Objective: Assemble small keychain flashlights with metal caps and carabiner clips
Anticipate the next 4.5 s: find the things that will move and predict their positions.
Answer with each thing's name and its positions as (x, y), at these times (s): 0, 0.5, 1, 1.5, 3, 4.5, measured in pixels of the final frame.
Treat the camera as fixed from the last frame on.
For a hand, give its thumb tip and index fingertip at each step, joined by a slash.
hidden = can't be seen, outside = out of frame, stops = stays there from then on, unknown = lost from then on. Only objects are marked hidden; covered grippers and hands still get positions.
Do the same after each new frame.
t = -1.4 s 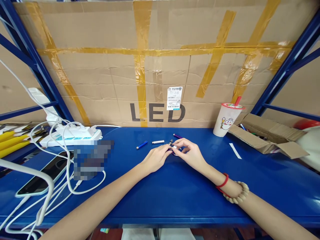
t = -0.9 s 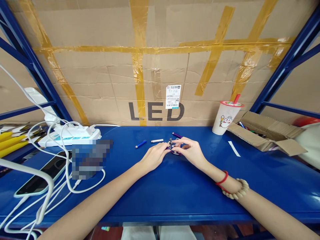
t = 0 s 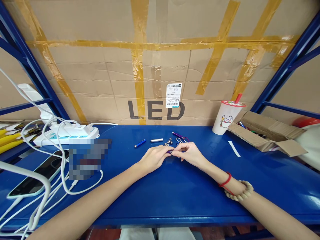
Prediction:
left hand: (170, 153)/(174, 150) (167, 149)/(170, 147) (168, 152)/(168, 153) (169, 154)/(168, 155) (170, 151)/(171, 149) (169, 153)/(171, 153)
right hand: (170, 153)/(173, 154) (172, 149)/(172, 146) (173, 150)/(172, 151) (171, 152)/(173, 153) (175, 148)/(172, 148) (173, 151)/(173, 151)

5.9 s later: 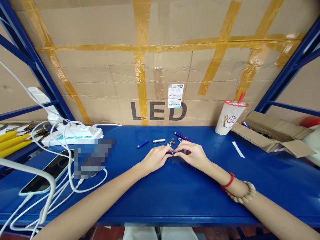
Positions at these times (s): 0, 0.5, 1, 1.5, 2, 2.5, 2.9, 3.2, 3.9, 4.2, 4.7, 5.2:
left hand: (171, 154)/(174, 153) (171, 153)/(174, 153) (171, 154)/(171, 153) (173, 152)/(174, 148) (172, 155)/(175, 154) (171, 151)/(176, 147) (171, 154)/(175, 155) (172, 157)/(175, 157) (172, 153)/(175, 151) (171, 150)/(174, 148) (169, 149)/(172, 147) (171, 152)/(171, 153)
right hand: (174, 153)/(175, 153) (174, 152)/(175, 153) (173, 152)/(177, 154) (174, 149)/(176, 151) (175, 152)/(178, 154) (176, 150)/(175, 149) (179, 151)/(177, 155) (176, 156)/(180, 158) (174, 151)/(179, 156) (174, 150)/(176, 151) (176, 149)/(174, 147) (175, 151)/(175, 151)

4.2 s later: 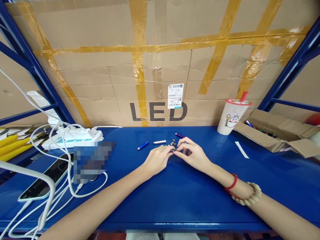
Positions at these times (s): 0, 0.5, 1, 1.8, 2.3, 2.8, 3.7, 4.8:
left hand: (172, 152)/(175, 149) (170, 151)/(173, 149) (172, 154)/(172, 155) (173, 155)/(175, 154) (171, 151)/(173, 149) (172, 156)/(173, 156) (172, 157)/(172, 159) (174, 156)/(175, 155)

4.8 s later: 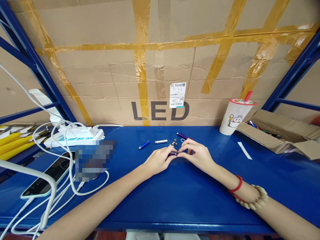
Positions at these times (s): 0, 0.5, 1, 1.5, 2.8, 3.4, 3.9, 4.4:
purple flashlight body: (173, 153) (172, 151) (168, 149) stops
left hand: (175, 156)/(177, 155) (175, 153)/(175, 151) (170, 149)/(171, 147) (168, 149)/(168, 148) (171, 147)/(169, 151) (171, 147)/(167, 148) (171, 149)/(168, 148) (172, 150)/(171, 152)
right hand: (177, 153)/(179, 153) (177, 152)/(177, 151) (178, 155)/(178, 153) (179, 155)/(178, 154) (180, 150)/(178, 150) (181, 152)/(179, 153) (180, 152)/(178, 151) (176, 155)/(171, 146)

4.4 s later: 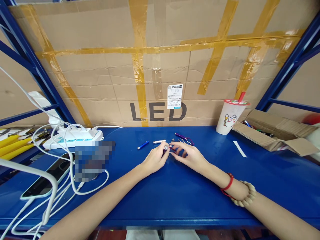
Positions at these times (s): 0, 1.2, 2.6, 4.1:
purple flashlight body: (165, 150) (166, 150) (169, 149) (187, 135)
purple cap with carabiner clip: (174, 151) (171, 149) (176, 149) (191, 138)
left hand: (169, 149)/(168, 151) (172, 150)/(169, 151) (172, 152)/(171, 148) (162, 148)/(165, 140)
right hand: (173, 154)/(169, 146) (174, 152)/(169, 151) (173, 151)/(168, 143) (195, 138)/(190, 130)

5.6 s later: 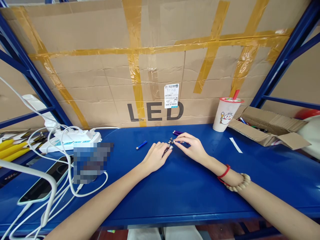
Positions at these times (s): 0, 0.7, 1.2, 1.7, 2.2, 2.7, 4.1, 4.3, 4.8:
right hand: (176, 142)/(173, 142) (173, 149)/(170, 149) (173, 148)/(171, 144) (171, 154)/(167, 145) (172, 153)/(169, 151) (170, 156)/(168, 153) (173, 148)/(172, 149) (172, 149)/(170, 148) (172, 151)/(169, 143)

